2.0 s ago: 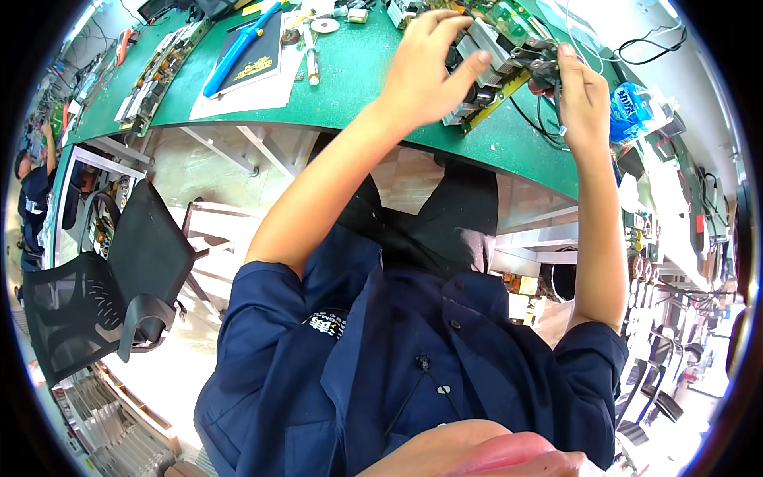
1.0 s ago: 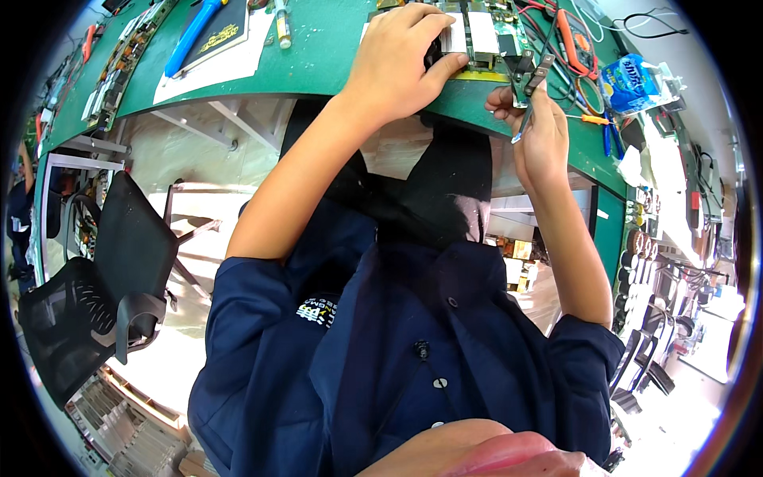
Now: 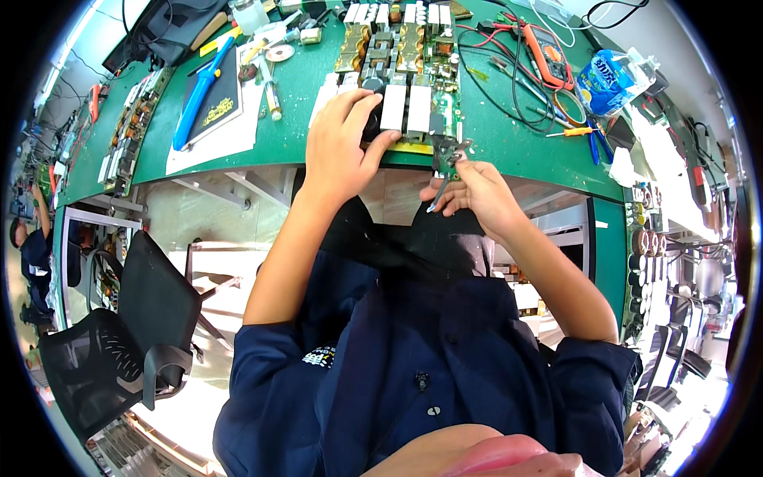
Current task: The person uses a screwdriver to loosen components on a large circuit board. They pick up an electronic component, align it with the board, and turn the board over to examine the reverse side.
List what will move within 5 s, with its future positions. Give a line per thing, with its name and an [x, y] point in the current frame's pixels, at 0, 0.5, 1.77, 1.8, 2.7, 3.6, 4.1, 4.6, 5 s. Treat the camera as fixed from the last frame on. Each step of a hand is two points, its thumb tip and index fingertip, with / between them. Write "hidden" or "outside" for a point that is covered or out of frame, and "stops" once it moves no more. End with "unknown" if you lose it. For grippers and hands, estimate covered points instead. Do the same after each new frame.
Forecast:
large circuit board with silver heatsinks: [399, 78] [403, 87] [385, 114] [385, 116] [387, 124] [380, 125] stops
orange-handled screwdriver: [576, 131] [576, 131] [515, 139] [504, 152] [477, 183] [463, 213] [458, 208] [463, 206] [462, 202]
left hand: [393, 132]/[379, 98] [396, 136]/[381, 101] [349, 119]/[318, 90] [348, 119]/[317, 92] [356, 118]/[319, 91] [361, 119]/[320, 94] [360, 118]/[320, 94] [377, 130]/[319, 94] [378, 132]/[318, 95]
right hand: [457, 147]/[434, 179] [474, 182]/[477, 200] [527, 141]/[517, 125] [511, 152]/[501, 134] [452, 189]/[440, 169] [426, 236]/[420, 205] [416, 237]/[433, 199] [430, 224]/[429, 200] [434, 226]/[429, 205]

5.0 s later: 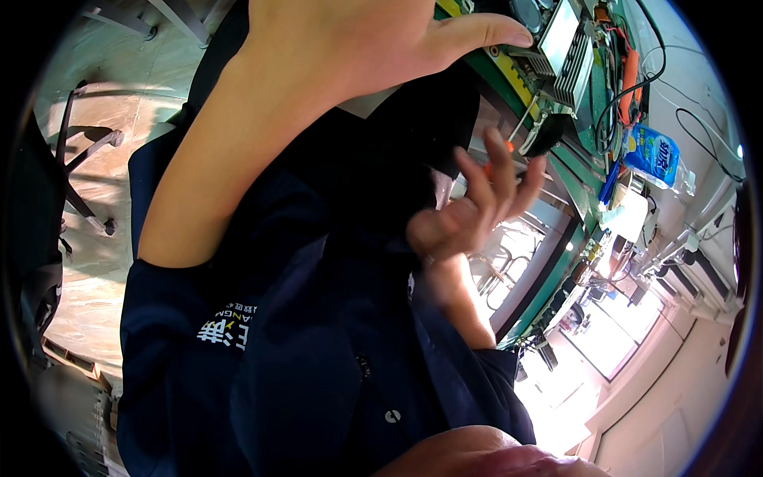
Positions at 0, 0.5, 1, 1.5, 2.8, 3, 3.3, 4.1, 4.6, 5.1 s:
large circuit board with silver heatsinks: [539, 26] [541, 18] [556, 0] outside [544, 3] [546, 5] [542, 8] [540, 9] [539, 10] [570, 4]
orange-handled screwdriver: [494, 167] [525, 230] [614, 188] [593, 138] [516, 188] [509, 196] [496, 193] [516, 203] [524, 183] [527, 130]
right hand: [471, 203]/[462, 153] [524, 354]/[539, 212] [561, 122]/[610, 107] [550, 96]/[582, 97] [479, 181]/[494, 159] [481, 186]/[489, 166] [478, 182]/[484, 162] [490, 192]/[507, 167] [514, 174]/[526, 142] [472, 100]/[543, 75]

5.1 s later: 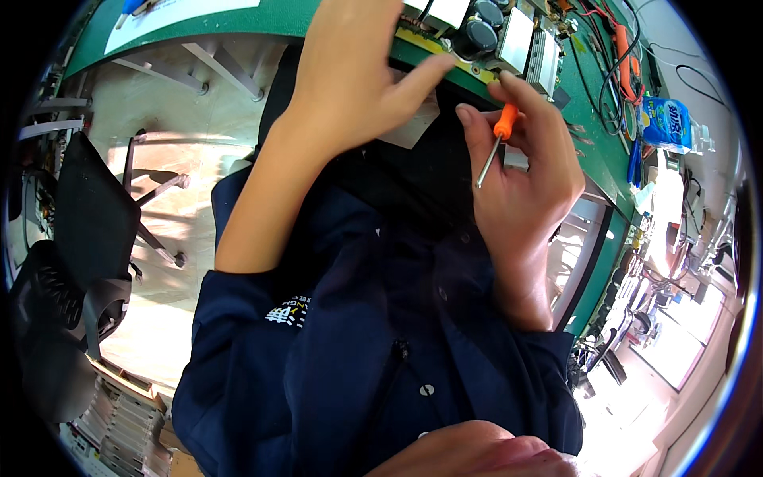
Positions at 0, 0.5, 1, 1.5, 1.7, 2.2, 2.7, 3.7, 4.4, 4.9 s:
orange-handled screwdriver: [507, 119] [482, 113] [474, 117] [468, 114] [462, 114] [463, 112] [467, 115] [529, 84] [515, 110] [546, 101]
left hand: [450, 62]/outside [417, 167]/[436, 144] [409, 172]/[421, 160] [401, 162]/[403, 157] [400, 160]/[403, 155] [407, 150]/[428, 157] [416, 154]/[435, 165] [541, 78]/[493, 91] [515, 136]/[483, 147] [573, 134]/[507, 144]
right hand: [466, 110]/[502, 77] [444, 132]/[473, 89] [440, 145]/[450, 118] [431, 162]/[439, 124] [522, 114]/[548, 76] [522, 75]/[547, 39] [531, 79]/[548, 47] [515, 92]/[529, 68] [527, 109]/[526, 91] [538, 99]/[541, 84]

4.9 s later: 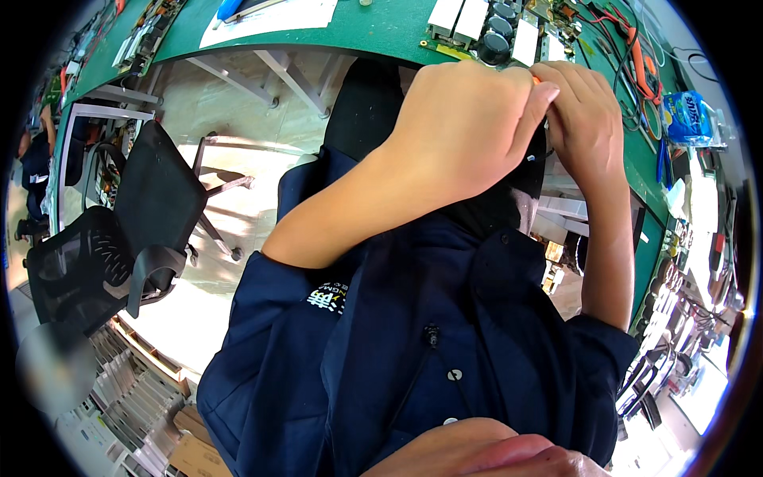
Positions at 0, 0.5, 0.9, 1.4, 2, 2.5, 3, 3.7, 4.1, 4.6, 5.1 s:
orange-handled screwdriver: [535, 81] [519, 105] [527, 101] [528, 113] [547, 104] [543, 147] [588, 151] [585, 141] [593, 143] [585, 151] [632, 104]
left hand: [547, 92]/[505, 113] [507, 124]/[497, 136] [524, 128]/[516, 135] [508, 172]/[507, 114] [470, 64]/[426, 3] [482, 146]/[475, 105] [470, 150]/[469, 129] [462, 157]/[463, 144] [464, 159]/[465, 146] [496, 177]/[500, 153] [487, 155]/[486, 116]
right hand: [537, 87]/[536, 73] [527, 105]/[526, 83] [528, 99]/[531, 78] [531, 108]/[534, 86] [535, 95]/[539, 79] [522, 146]/[534, 114] [583, 155]/[596, 139] [581, 140]/[587, 123] [588, 147]/[593, 128] [583, 150]/[590, 138] [646, 103]/[632, 89]

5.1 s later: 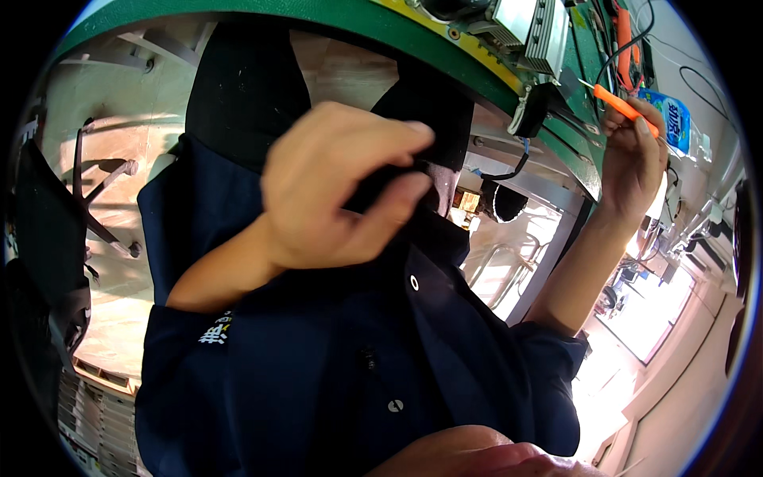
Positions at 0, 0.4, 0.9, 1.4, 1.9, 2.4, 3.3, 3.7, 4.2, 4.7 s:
orange-handled screwdriver: [624, 110] [618, 113] [626, 133] [626, 126] [627, 129] [614, 123] [610, 139] [604, 135] [595, 130] [587, 125]
left hand: [410, 175]/[419, 125] [274, 109]/[243, 58] [255, 97]/[227, 50] [257, 101]/[231, 56] [244, 97]/[215, 54] [249, 95]/[219, 50] [252, 82]/[216, 40] [260, 78]/[223, 37] [263, 72]/[220, 37] [443, 126]/[485, 76]
right hand: [645, 120]/[628, 92] [634, 131]/[615, 95] [646, 141]/[608, 105] [640, 131]/[622, 121] [645, 143]/[622, 135] [619, 139]/[614, 141] [619, 129]/[607, 128] [611, 133]/[603, 127] [607, 134]/[595, 133] [592, 118]/[582, 120]

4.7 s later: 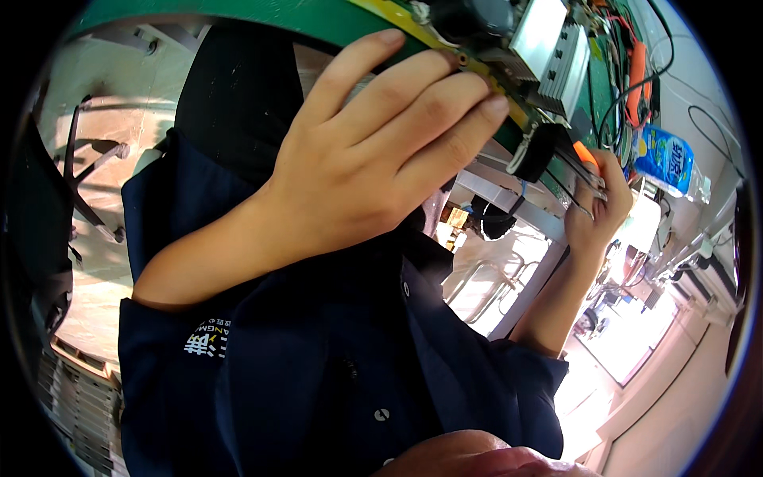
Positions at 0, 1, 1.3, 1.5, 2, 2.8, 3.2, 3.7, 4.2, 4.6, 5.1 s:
orange-handled screwdriver: [588, 159] [565, 149] [565, 153] [569, 157] [577, 130] hidden hidden hidden hidden hidden hidden
left hand: [438, 153]/[489, 106] [428, 138]/[474, 89] [430, 138]/[477, 91] [434, 145]/[478, 94] [432, 139]/[470, 96] [453, 127]/[493, 100] [457, 127]/[496, 104] stops
right hand: [595, 153]/[583, 152] [561, 146]/[572, 162] [559, 147]/[568, 163] [567, 152]/[576, 165] [591, 147]/[601, 139] [550, 100]/[582, 27] [553, 106]/[586, 35] [550, 108]/[586, 30] [539, 97]/[569, 26] [549, 100]/[579, 33] [548, 104]/[588, 34]

